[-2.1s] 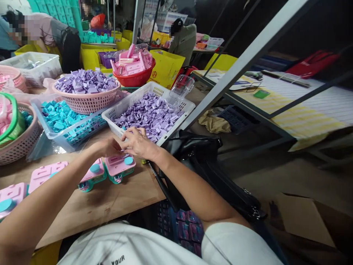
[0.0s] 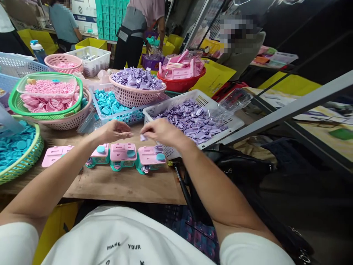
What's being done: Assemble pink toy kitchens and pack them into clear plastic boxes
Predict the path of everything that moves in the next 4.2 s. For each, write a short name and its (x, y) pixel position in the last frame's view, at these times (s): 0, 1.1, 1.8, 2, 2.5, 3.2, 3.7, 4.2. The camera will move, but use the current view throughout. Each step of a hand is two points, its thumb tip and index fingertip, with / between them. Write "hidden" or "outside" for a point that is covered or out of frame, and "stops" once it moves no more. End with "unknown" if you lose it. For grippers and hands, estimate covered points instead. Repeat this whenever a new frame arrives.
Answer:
small purple plastic piece: (143, 137) (130, 141) (131, 145) stops
small purple plastic piece: hidden hidden hidden hidden hidden (129, 127) (100, 141) (99, 144)
left hand: (135, 137)/(131, 136) (131, 145)/(125, 143) (134, 148)/(130, 147) (133, 146)/(132, 141) (136, 148)/(131, 142) (121, 129)/(119, 126) (101, 145)/(101, 143) (100, 149)/(101, 147)
right hand: (148, 133)/(143, 135) (130, 143)/(134, 143) (185, 125)/(182, 124) (182, 130)/(177, 127) (173, 133)/(175, 134) (129, 131)/(128, 130) (96, 144)/(102, 146) (98, 145)/(103, 146)

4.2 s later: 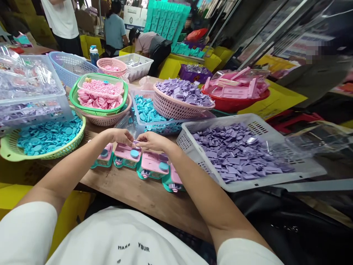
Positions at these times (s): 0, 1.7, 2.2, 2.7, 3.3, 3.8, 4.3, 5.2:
small purple plastic piece: hidden hidden (212, 123) (124, 125) (105, 143) (105, 139) (106, 143) hidden
left hand: (137, 149)/(135, 147) (203, 135)/(186, 133) unknown
right hand: (136, 145)/(138, 147) (185, 122)/(184, 119) (210, 123)/(206, 119) (123, 126)/(126, 120) (105, 146)/(108, 141) (104, 144)/(107, 143) (145, 104)/(146, 101) (165, 112)/(163, 112)

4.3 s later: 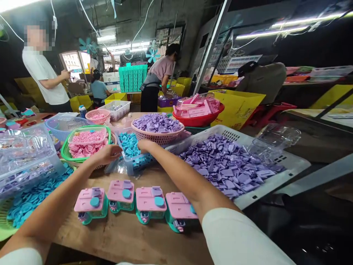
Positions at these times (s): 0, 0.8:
left hand: (121, 154)/(122, 153) (138, 143)/(135, 143)
right hand: (128, 144)/(128, 141) (146, 147)/(145, 147)

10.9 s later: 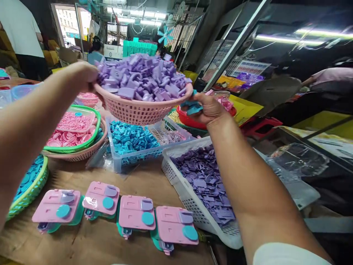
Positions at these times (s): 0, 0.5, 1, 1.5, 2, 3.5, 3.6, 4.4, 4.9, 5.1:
pink basket of purple parts: (127, 99) (165, 119) (161, 126) stops
bunch of blue plastic pieces: (176, 113) (199, 131) (223, 151) (149, 182) (151, 191) hidden hidden hidden hidden hidden
small blue plastic piece: hidden hidden hidden hidden hidden (174, 211) (179, 221) (188, 232) stops
small blue plastic piece: hidden hidden hidden hidden hidden hidden hidden (167, 183) (136, 201) (136, 200)
pink and teal toy kitchen: (176, 228) (176, 228) (176, 228) (176, 228) (176, 228) (174, 225) (180, 233) (180, 244) stops

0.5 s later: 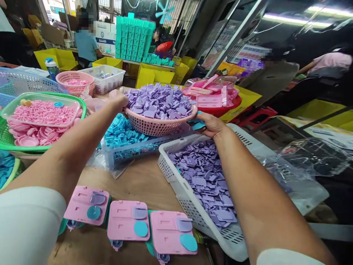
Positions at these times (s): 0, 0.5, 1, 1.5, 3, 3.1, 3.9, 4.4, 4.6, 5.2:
pink basket of purple parts: (160, 110) (156, 119) stops
bunch of blue plastic pieces: (198, 124) (239, 157) (142, 183) (144, 194) hidden hidden hidden hidden hidden hidden
small blue plastic piece: hidden hidden hidden hidden (169, 218) (175, 229) (184, 241) stops
small blue plastic piece: hidden hidden hidden hidden hidden hidden (162, 190) (126, 210) (126, 208) (125, 213)
pink and teal toy kitchen: (173, 235) (173, 235) (173, 235) (173, 235) (169, 230) (175, 238) (175, 249) stops
right hand: (187, 116)/(192, 117) (199, 166)/(190, 145) (149, 188)/(140, 177) (150, 184)/(150, 184) (167, 224)/(161, 221) (175, 233)/(167, 228) (158, 211)/(157, 186) (125, 213)/(122, 201) (125, 213)/(122, 199) (143, 192)/(137, 183)

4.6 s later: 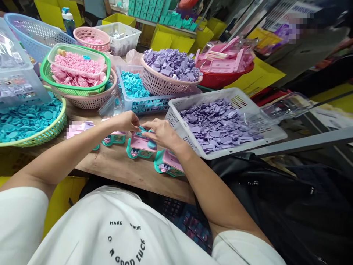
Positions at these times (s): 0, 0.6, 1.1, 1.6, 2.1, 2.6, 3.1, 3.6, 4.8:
small blue plastic piece: hidden hidden (148, 107) (103, 112) (101, 103) (107, 121) stops
left hand: (140, 133)/(136, 134) (135, 123)/(133, 119) (118, 109)/(117, 106) (105, 110)/(102, 109) (104, 108)/(101, 106) (107, 121)/(103, 123) (103, 120)/(102, 114) (89, 115)/(87, 123) (66, 119)/(69, 120)
right hand: (141, 134)/(139, 128) (153, 128)/(148, 124) (145, 115)/(148, 115) (103, 112)/(104, 112) (101, 105)/(102, 99) (111, 124)/(110, 121) (125, 113)/(120, 108) (149, 135)/(148, 130) (54, 116)/(68, 117)

